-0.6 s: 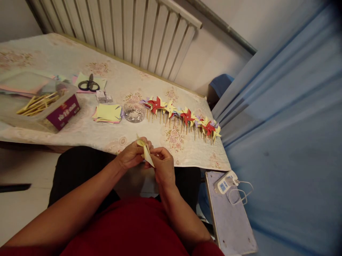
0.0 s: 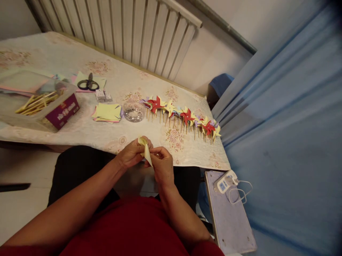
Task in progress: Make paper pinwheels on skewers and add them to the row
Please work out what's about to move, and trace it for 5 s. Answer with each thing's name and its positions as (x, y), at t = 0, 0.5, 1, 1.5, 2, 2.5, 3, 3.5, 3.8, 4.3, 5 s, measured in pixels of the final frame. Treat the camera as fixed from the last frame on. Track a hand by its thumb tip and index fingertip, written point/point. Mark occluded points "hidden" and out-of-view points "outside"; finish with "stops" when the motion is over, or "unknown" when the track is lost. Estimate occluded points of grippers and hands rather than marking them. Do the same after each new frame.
yellow paper pinwheel on a skewer: (146, 151) (147, 151) (145, 138) (145, 139) (152, 132) (154, 126) (152, 126) (152, 126) (154, 125) stops
left hand: (148, 148)/(146, 146) (149, 148)/(146, 145) (147, 138)/(145, 134) (148, 139)/(145, 134) (143, 133)/(145, 137) (147, 129)/(146, 131) (147, 130)/(144, 131) (148, 132)/(145, 132) (148, 126)/(148, 130) (148, 133)/(147, 131) (147, 131)/(146, 131)
right hand: (147, 152)/(150, 152) (147, 153)/(150, 152) (152, 156)/(153, 155) (150, 157)/(150, 159) (154, 148)/(154, 150) (154, 140)/(155, 142) stops

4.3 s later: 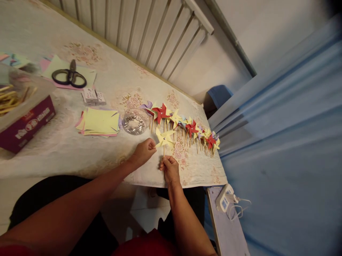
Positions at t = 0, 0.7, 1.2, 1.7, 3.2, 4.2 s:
left hand: (155, 150)/(154, 148) (154, 148)/(153, 149) (155, 149)/(153, 148) (154, 149)/(153, 148) (154, 149)/(152, 148) (151, 139)/(151, 135)

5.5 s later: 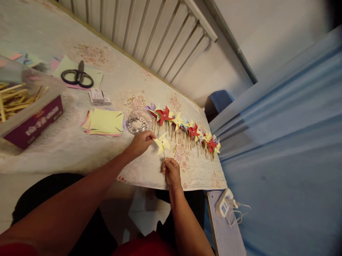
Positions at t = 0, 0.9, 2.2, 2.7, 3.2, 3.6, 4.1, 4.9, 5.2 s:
left hand: (153, 140)/(155, 139) (157, 151)/(157, 149) (157, 149)/(156, 151) (152, 140)/(153, 133) (154, 140)/(154, 141) (157, 146)/(156, 146) (155, 145)/(155, 145) (158, 147)/(156, 146) (157, 150)/(159, 146)

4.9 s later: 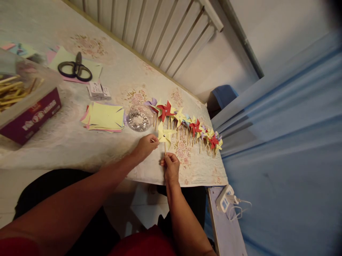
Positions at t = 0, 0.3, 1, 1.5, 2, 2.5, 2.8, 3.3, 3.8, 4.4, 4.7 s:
left hand: (159, 143)/(158, 142) (158, 146)/(160, 143) (158, 148)/(160, 144) (159, 147)/(159, 145) (159, 148)/(156, 149) (158, 148)/(157, 148) (159, 147)/(157, 145) (160, 145)/(159, 147) (156, 147)/(159, 143) (157, 147)/(159, 144) (156, 146)/(158, 146)

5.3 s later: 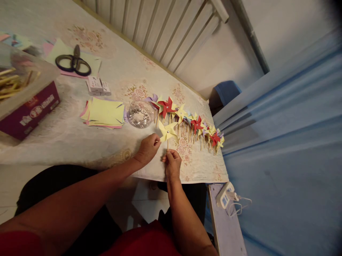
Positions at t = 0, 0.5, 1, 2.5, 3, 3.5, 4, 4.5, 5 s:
left hand: (157, 142)/(158, 143) (157, 142)/(158, 142) (157, 142)/(157, 142) (156, 140)/(156, 143) (157, 141)/(156, 143) (159, 143)/(157, 139) (150, 129)/(154, 122) (152, 130)/(157, 128) (152, 133)/(156, 133)

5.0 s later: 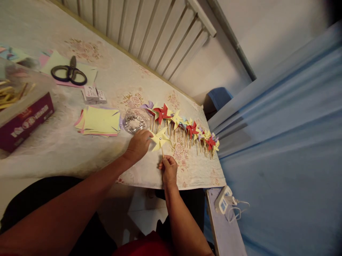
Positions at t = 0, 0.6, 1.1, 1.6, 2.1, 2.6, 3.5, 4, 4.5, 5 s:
left hand: (149, 139)/(153, 139) (149, 137)/(152, 136) (151, 145)/(154, 143) (152, 149)/(155, 143) (152, 149)/(154, 146) (152, 147)/(154, 148) (153, 146)/(153, 147) (153, 147)/(155, 147) (154, 147)/(156, 148) (155, 149)/(156, 147)

